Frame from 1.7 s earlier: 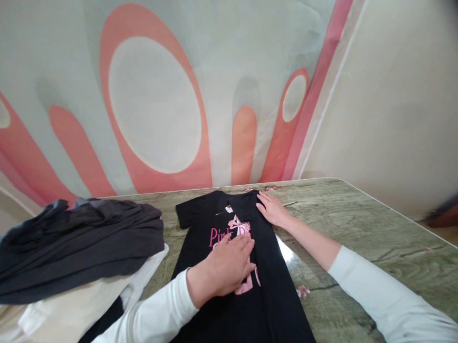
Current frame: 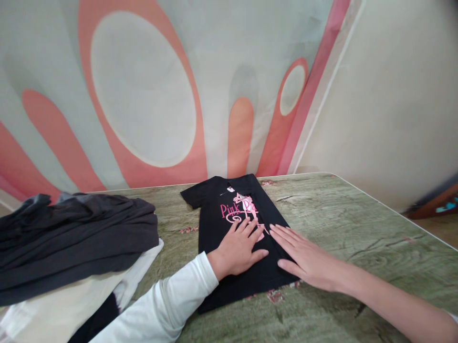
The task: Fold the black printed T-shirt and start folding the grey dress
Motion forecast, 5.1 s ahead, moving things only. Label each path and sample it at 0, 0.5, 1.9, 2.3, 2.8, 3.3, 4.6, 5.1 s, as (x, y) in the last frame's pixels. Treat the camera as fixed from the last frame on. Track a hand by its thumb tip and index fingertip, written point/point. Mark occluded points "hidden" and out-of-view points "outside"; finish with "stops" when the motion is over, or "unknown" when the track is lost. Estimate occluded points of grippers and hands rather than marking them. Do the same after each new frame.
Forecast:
black printed T-shirt: (244, 227) (244, 227) (239, 230) (239, 230) (242, 228) (250, 228) (252, 231) (253, 231)
left hand: (268, 253)/(265, 227) (270, 262)/(271, 235) (188, 199)/(182, 197) (189, 193)/(186, 195) (220, 176)/(217, 173) (233, 177)/(232, 178) (221, 189)/(218, 181) (227, 212)/(225, 200)
right hand: (281, 263)/(270, 233) (292, 282)/(276, 246) (193, 314)/(196, 307) (194, 306)/(207, 303) (226, 276)/(226, 284) (236, 285)/(249, 294) (245, 329)/(258, 322) (269, 213)/(260, 207)

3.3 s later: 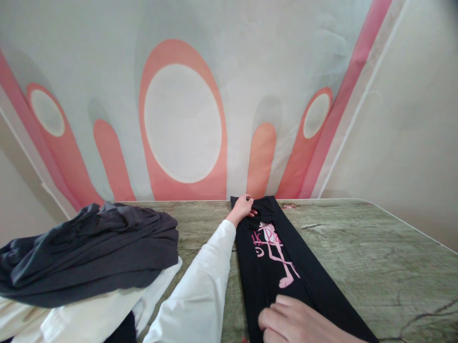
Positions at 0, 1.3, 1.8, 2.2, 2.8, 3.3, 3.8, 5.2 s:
black printed T-shirt: (276, 258) (277, 261) (278, 261) (278, 261) (278, 261) (277, 259) (266, 258) (267, 266)
left hand: (255, 197)/(254, 198) (242, 208)/(239, 200) (249, 235)/(246, 221) (266, 277)/(258, 248) outside/(279, 311) outside/(264, 339) outside/(234, 328) (187, 324)/(206, 311)
right hand: (263, 330)/outside outside (297, 243)/(286, 234) (292, 251)/(285, 233) (293, 250)/(286, 234) (302, 238)/(296, 236) (285, 218)/(286, 215) (275, 205)/(274, 205)

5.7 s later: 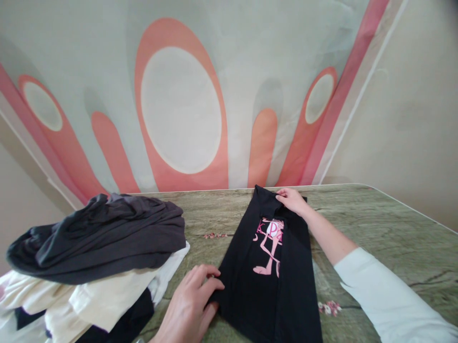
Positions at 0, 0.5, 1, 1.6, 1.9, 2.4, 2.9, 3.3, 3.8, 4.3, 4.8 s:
black printed T-shirt: (268, 249) (269, 249) (269, 248) (270, 249) (269, 251) (270, 251) (272, 257) stops
left hand: (203, 304)/(223, 292) (200, 305)/(224, 293) (237, 325)/(241, 281) (250, 253)/(253, 233) (264, 249)/(263, 227) (271, 257)/(261, 229) (267, 249)/(256, 235) (245, 204)/(242, 195) (241, 203)/(242, 194) (248, 206)/(246, 198) (249, 206)/(248, 198)
right hand: (276, 197)/(276, 195) (274, 201)/(275, 189) (275, 197)/(276, 189) (266, 190)/(267, 190) (255, 185)/(258, 186) (250, 188)/(248, 186) (265, 194)/(267, 197) (260, 201)/(265, 203) (266, 200)/(266, 195) (259, 213)/(266, 218) (266, 210)/(271, 216)

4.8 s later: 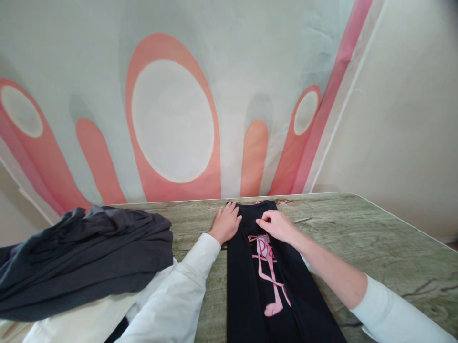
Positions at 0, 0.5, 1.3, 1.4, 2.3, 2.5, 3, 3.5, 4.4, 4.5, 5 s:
left hand: (242, 217)/(241, 208) (255, 236)/(256, 227) (260, 234)/(259, 223) (261, 241)/(260, 227) (242, 217)/(242, 208) (238, 212)/(235, 203) (226, 205)/(225, 201) (231, 203)/(230, 204) (232, 201)/(230, 200) (236, 203)/(236, 202) (254, 219)/(251, 210)
right hand: (258, 221)/(264, 228) (269, 215)/(263, 210) (265, 213)/(261, 215) (265, 214)/(260, 217) (247, 228)/(243, 215) (247, 230)/(243, 216) (247, 228)/(243, 217) (251, 222)/(248, 215) (262, 213)/(260, 209) (262, 212)/(260, 208) (272, 208)/(268, 205)

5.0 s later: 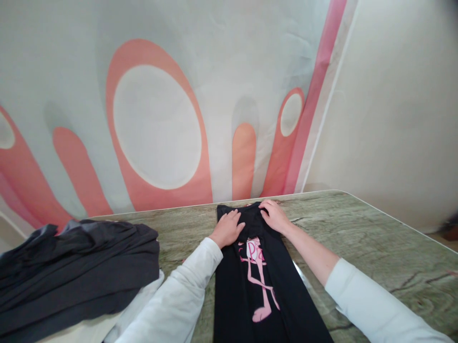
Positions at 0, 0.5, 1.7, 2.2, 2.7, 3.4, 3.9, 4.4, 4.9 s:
left hand: (245, 224)/(242, 214) (244, 222)/(241, 210) (240, 225)/(241, 215) (228, 232)/(229, 224) (230, 234)/(229, 222) (232, 235)/(231, 224) (225, 219)/(224, 211) (230, 223)/(228, 213) (231, 230)/(233, 223)
right hand: (263, 211)/(259, 209) (257, 215)/(256, 207) (254, 220)/(248, 220) (258, 216)/(256, 216) (248, 212)/(251, 212) (251, 215)/(250, 209) (251, 216)/(251, 209) (254, 212)/(252, 209) (248, 231)/(247, 232)

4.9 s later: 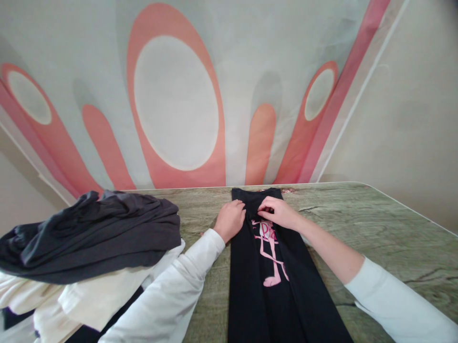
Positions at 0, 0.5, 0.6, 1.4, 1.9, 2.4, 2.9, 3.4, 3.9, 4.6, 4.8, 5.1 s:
left hand: (244, 209)/(246, 204) (252, 229)/(251, 213) (253, 230)/(252, 213) (253, 230)/(254, 213) (253, 230)/(253, 214) (244, 204)/(247, 200) (246, 202)/(244, 192) (247, 202)/(243, 192) (247, 204)/(248, 196) (248, 216)/(250, 205) (248, 219)/(248, 206) (254, 246)/(255, 228)
right hand: (261, 212)/(260, 213) (261, 216)/(258, 217) (263, 218)/(259, 219) (265, 196)/(267, 198) (259, 221)/(256, 218) (260, 203)/(253, 201) (261, 206)/(263, 205) (262, 197)/(266, 199) (254, 204)/(249, 198) (257, 226)/(247, 218) (260, 229)/(250, 222) (275, 245)/(268, 224)

